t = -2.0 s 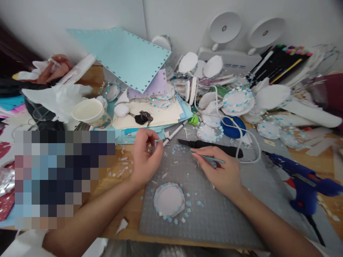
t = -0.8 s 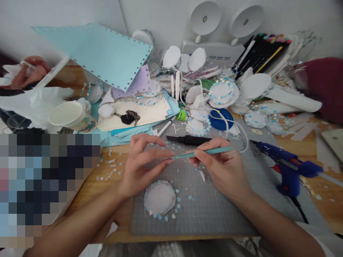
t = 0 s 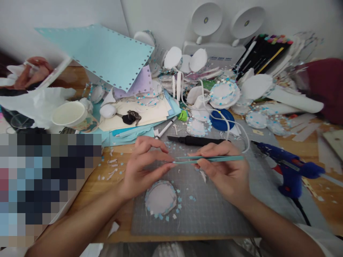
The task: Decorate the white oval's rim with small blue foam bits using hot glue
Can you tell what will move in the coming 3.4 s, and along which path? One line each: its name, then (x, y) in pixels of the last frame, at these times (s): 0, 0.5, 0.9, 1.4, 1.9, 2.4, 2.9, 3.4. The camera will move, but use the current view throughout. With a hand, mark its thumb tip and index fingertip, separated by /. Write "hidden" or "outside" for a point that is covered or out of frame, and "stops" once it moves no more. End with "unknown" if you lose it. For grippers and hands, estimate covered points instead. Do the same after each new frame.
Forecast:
teal tweezers: (209, 160) (210, 159) (210, 161) (210, 159) (211, 155) (208, 155) (209, 157) (216, 149)
small blue foam bit: (174, 163) (173, 161) (173, 161) (173, 161) (171, 157) (170, 153) (174, 162) (174, 161)
left hand: (174, 164)/(173, 161) (171, 162)/(173, 160) (171, 162)/(173, 161) (172, 163)/(176, 162) (171, 159)/(173, 160) (167, 155)/(169, 156) (173, 165)/(175, 166) (172, 164)/(174, 165)
right hand: (199, 162)/(206, 158) (200, 160)/(205, 156) (200, 161)/(205, 158) (199, 160)/(204, 158) (203, 156)/(208, 153) (199, 158)/(203, 154) (202, 159)/(206, 156) (207, 151)/(211, 148)

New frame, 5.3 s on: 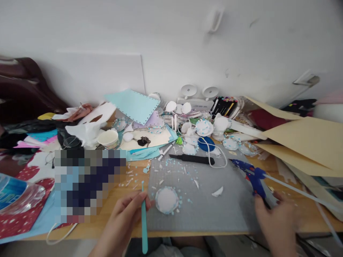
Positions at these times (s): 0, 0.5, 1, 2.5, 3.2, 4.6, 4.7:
teal tweezers: (144, 218) (150, 192) (160, 181) (160, 181) (158, 180) (200, 160) (199, 161)
blue hot glue gun: hidden (276, 172) (202, 160) (220, 155) (248, 170) (238, 164) (238, 164)
white oval with blue-decorated rim: (167, 200) (167, 200) (167, 200) (167, 200) (167, 200) (174, 188) (175, 189)
small blue foam bit: (143, 182) (160, 172) (172, 164) (172, 165) (165, 162) (186, 172) (186, 173)
left hand: (148, 193)/(149, 210) (162, 169)/(157, 185) (169, 169)/(162, 182) (170, 170)/(163, 182) (166, 164)/(166, 176) (174, 177)/(175, 183) (175, 176)/(175, 183)

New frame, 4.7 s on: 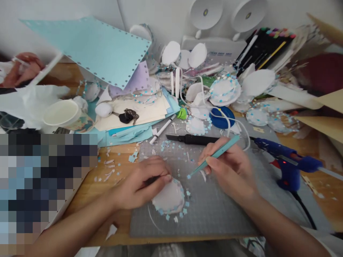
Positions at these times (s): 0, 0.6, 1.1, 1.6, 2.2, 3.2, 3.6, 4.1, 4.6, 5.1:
teal tweezers: (215, 156) (208, 162) (207, 161) (202, 159) (199, 159) (199, 157) (211, 148) (196, 164) (224, 155) (216, 149)
white oval with blue-decorated rim: (169, 196) (169, 194) (169, 194) (169, 195) (171, 196) (169, 205) (172, 201) stops
small blue foam bit: (189, 176) (183, 182) (183, 184) (183, 181) (184, 181) hidden hidden hidden hidden hidden
left hand: (169, 177)/(170, 187) (168, 176)/(168, 187) (169, 178)/(167, 189) (168, 176)/(170, 187) (167, 178)/(171, 188) (167, 180)/(178, 190) (176, 196)/(181, 194) (166, 172)/(167, 168) (155, 156)/(157, 160) (157, 158)/(153, 158)
right hand: (208, 157)/(210, 157) (199, 166)/(202, 168) (198, 165)/(201, 166) (197, 159)/(199, 159) (195, 158)/(198, 159) (196, 154)/(198, 155) (204, 153)/(207, 148) (189, 169)/(191, 164) (215, 157)/(216, 151) (208, 150)/(207, 152)

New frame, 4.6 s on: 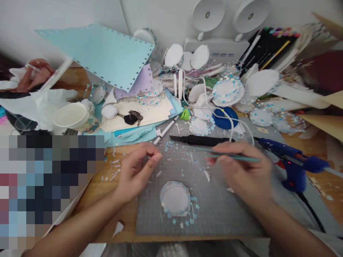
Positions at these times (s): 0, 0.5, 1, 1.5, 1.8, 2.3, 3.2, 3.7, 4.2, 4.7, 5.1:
teal tweezers: (228, 155) (220, 149) (216, 150) (228, 158) (211, 161) (209, 152) (203, 158) (200, 159) (202, 160) (203, 162) (216, 155)
small pale blue foam bit: hidden hidden hidden (194, 161) (177, 164) (174, 164) (173, 163) (172, 162) (175, 168) (177, 171) (178, 172)
left hand: (160, 156)/(162, 159) (162, 157)/(159, 157) (160, 156)/(163, 157) (176, 169)/(175, 164) (175, 167)/(177, 165) (172, 165)/(174, 167) (177, 172)/(179, 159) (173, 164)/(173, 162) (176, 172)/(176, 170) (178, 174)/(178, 174) (177, 172)/(178, 173)
right hand: (219, 157)/(221, 151) (212, 150)/(211, 152) (209, 152)/(207, 155) (216, 157)/(214, 161) (206, 160)/(204, 164) (202, 155)/(200, 155) (201, 160)/(197, 159) (197, 163)/(192, 160) (201, 163)/(195, 161) (196, 169)/(193, 160) (202, 159)/(207, 157)

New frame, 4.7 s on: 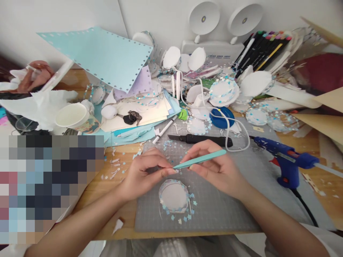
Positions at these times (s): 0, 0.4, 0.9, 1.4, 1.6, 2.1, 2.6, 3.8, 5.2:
teal tweezers: (200, 159) (212, 152) (208, 154) (204, 157) (206, 155) (221, 144) (212, 219) (145, 197) (149, 187)
small pale blue foam bit: (175, 168) (176, 169) (176, 168) (176, 168) (178, 166) (190, 146) (177, 170) (170, 172) (168, 159)
left hand: (176, 172)/(176, 172) (174, 169)/(175, 170) (174, 168)/(174, 169) (174, 169)/(175, 170) (173, 168)/(174, 169) (167, 159)/(169, 158) (160, 161)/(166, 171) (166, 188)/(153, 202) (166, 169)/(158, 186)
right hand: (193, 166)/(190, 157) (198, 156)/(203, 154) (199, 157)/(201, 156) (195, 159)/(197, 158) (198, 156)/(200, 156) (209, 144)/(212, 145) (192, 195)/(184, 209) (173, 176)/(172, 185) unknown

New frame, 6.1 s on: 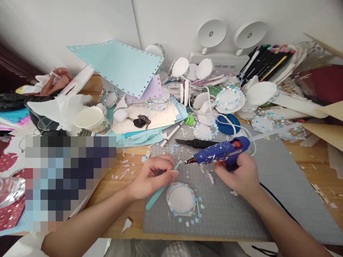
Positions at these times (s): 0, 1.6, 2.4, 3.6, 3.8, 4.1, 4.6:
teal tweezers: (162, 187) (161, 189) (164, 187) (217, 160) (215, 160) (214, 160) (208, 158)
blue hot glue gun: (222, 153) (304, 169) (301, 168) stops
small pale blue foam bit: (180, 163) (176, 163) hidden (196, 178) stops
left hand: (180, 172)/(169, 188) (177, 171)/(171, 187) (169, 158)/(165, 173) (181, 176)/(182, 185) (181, 176)/(183, 185) (181, 176)/(184, 185) (181, 178)/(183, 187)
right hand: (216, 161)/(225, 167) (287, 183)/(300, 197) (169, 175)/(163, 174) (208, 166)/(210, 166) (206, 166)/(208, 166) (205, 165)/(207, 165) (203, 161)/(204, 163)

